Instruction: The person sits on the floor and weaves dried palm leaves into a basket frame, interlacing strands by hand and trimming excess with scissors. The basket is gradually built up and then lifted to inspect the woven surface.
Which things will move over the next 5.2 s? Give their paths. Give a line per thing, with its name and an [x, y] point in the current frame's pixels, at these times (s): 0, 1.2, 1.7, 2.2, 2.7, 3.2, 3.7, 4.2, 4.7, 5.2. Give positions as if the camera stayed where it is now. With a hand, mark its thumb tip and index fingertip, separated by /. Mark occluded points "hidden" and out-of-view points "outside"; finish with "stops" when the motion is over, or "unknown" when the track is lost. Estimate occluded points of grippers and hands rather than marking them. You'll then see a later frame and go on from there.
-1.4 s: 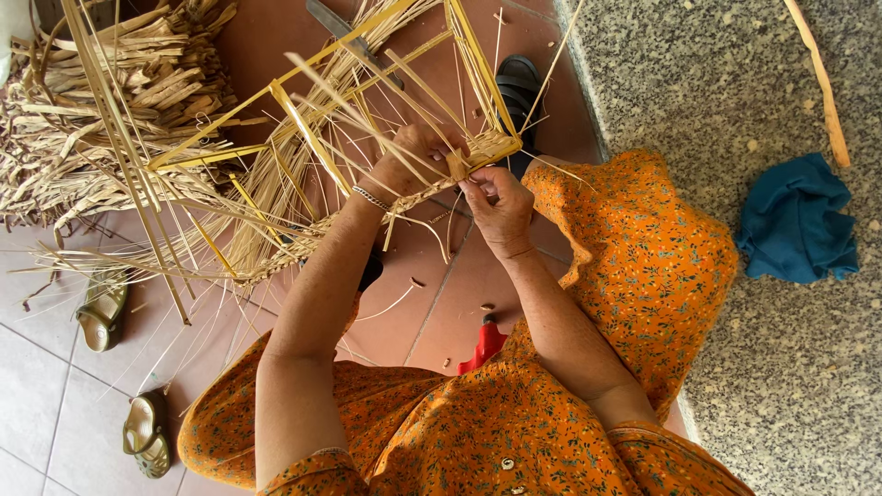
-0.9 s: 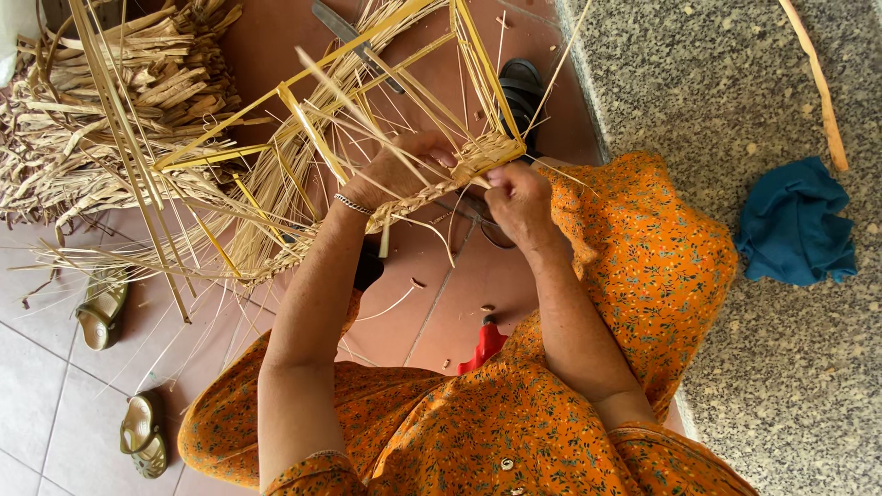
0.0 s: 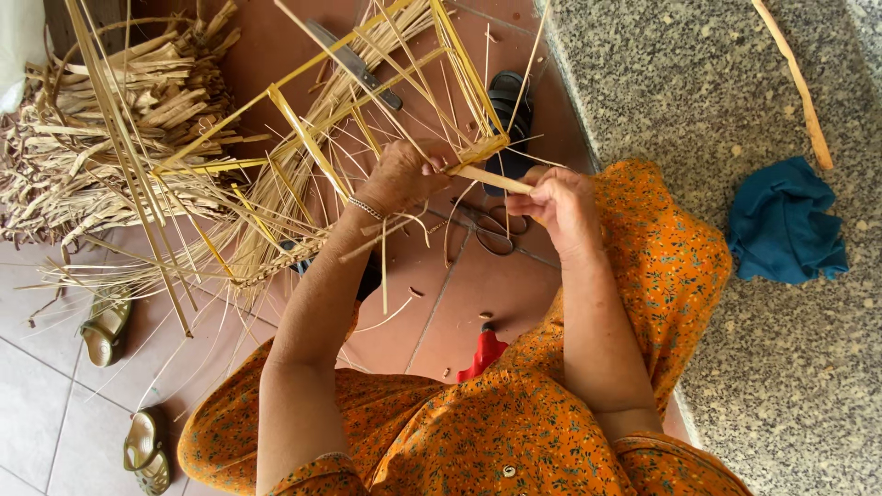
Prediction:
left hand: [450, 180]/[453, 164] [457, 151]/[450, 112] [458, 150]/[461, 141] [451, 122]/[468, 136] [478, 158]/[475, 143] [466, 189]/[473, 146] [467, 170]/[473, 154] [440, 183]/[463, 126] [466, 154]/[471, 144] [464, 159]/[474, 147]
right hand: [536, 186]/[531, 186] [478, 178]/[485, 176] [477, 169]/[486, 168] [477, 167]/[490, 168] [474, 169]/[482, 169] [493, 184]/[494, 183] [532, 171]/[532, 171] [472, 170]/[477, 166] [473, 164]/[478, 151] [479, 157]/[492, 136]

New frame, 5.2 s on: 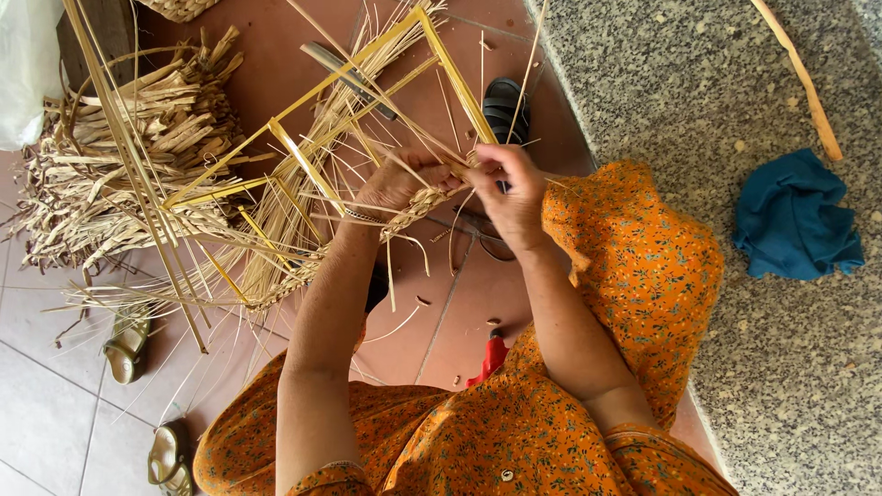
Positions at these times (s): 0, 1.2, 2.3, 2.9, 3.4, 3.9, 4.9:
left hand: [455, 172]/[466, 160] [476, 135]/[472, 130] [477, 168]/[474, 158] [477, 170]/[486, 157] [479, 185]/[482, 156] [482, 176]/[477, 163] [494, 161]/[485, 146]
right hand: [471, 170]/[482, 149] [490, 170]/[501, 145] [489, 171]/[512, 161] [486, 172]/[495, 173] [508, 176]/[504, 173] [498, 166]/[502, 168] [487, 167]/[505, 150]

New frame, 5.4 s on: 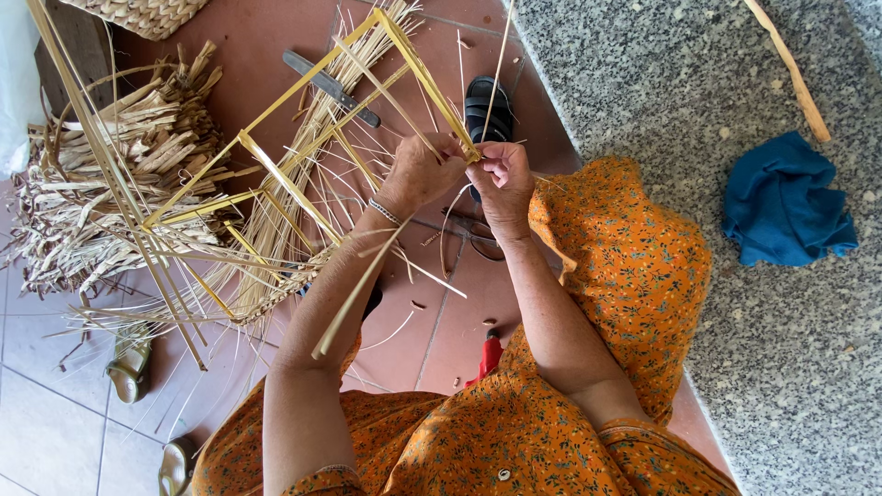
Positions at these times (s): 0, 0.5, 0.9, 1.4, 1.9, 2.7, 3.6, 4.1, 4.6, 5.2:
woven basket with yellow frame: [307, 176] [310, 175] [307, 172] [305, 179] [308, 174] [309, 174] [310, 171] [302, 176] [335, 199] [339, 192]
left hand: [462, 161]/[460, 158] [467, 163]/[468, 158] [464, 166]/[460, 152] [468, 172]/[465, 159] [472, 166]/[468, 159] [466, 168]/[470, 160] [473, 162]/[473, 151] [460, 162]/[462, 148] [269, 327]/[277, 316] [273, 304]/[275, 295]
right hand: [467, 165]/[487, 153] [471, 165]/[487, 157] [470, 168]/[485, 158] [470, 169]/[475, 167] [486, 163]/[482, 148] [471, 163]/[489, 156] [478, 159]/[481, 143] [465, 160]/[466, 143] [465, 137]/[465, 134] [476, 175]/[482, 146]

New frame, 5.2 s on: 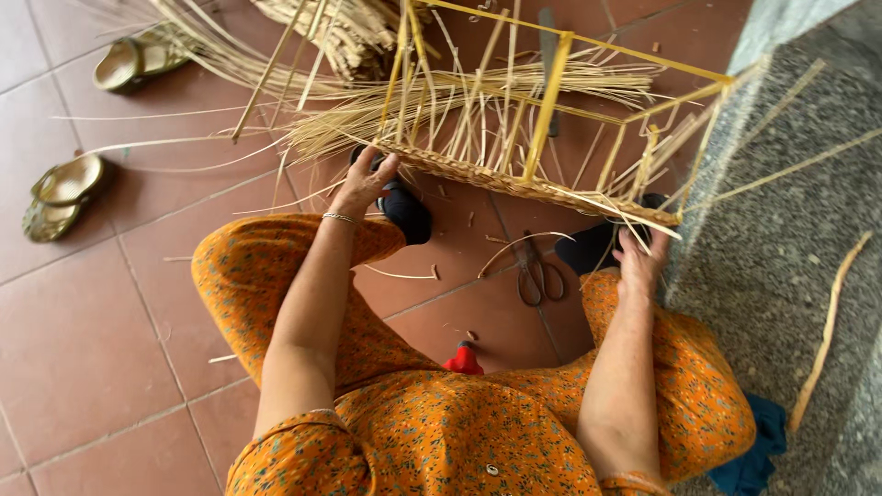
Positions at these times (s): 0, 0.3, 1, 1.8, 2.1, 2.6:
woven basket with yellow frame: [535, 138] [561, 126] [607, 134] [750, 160] outside outside
left hand: [396, 158]/[391, 151] [407, 92]/[409, 90] outside/[441, 18] outside [680, 17]/outside [712, 130]/[719, 116]
right hand: [627, 232]/[652, 218] [715, 174]/[700, 185] outside [828, 352]/[795, 337] outside outside

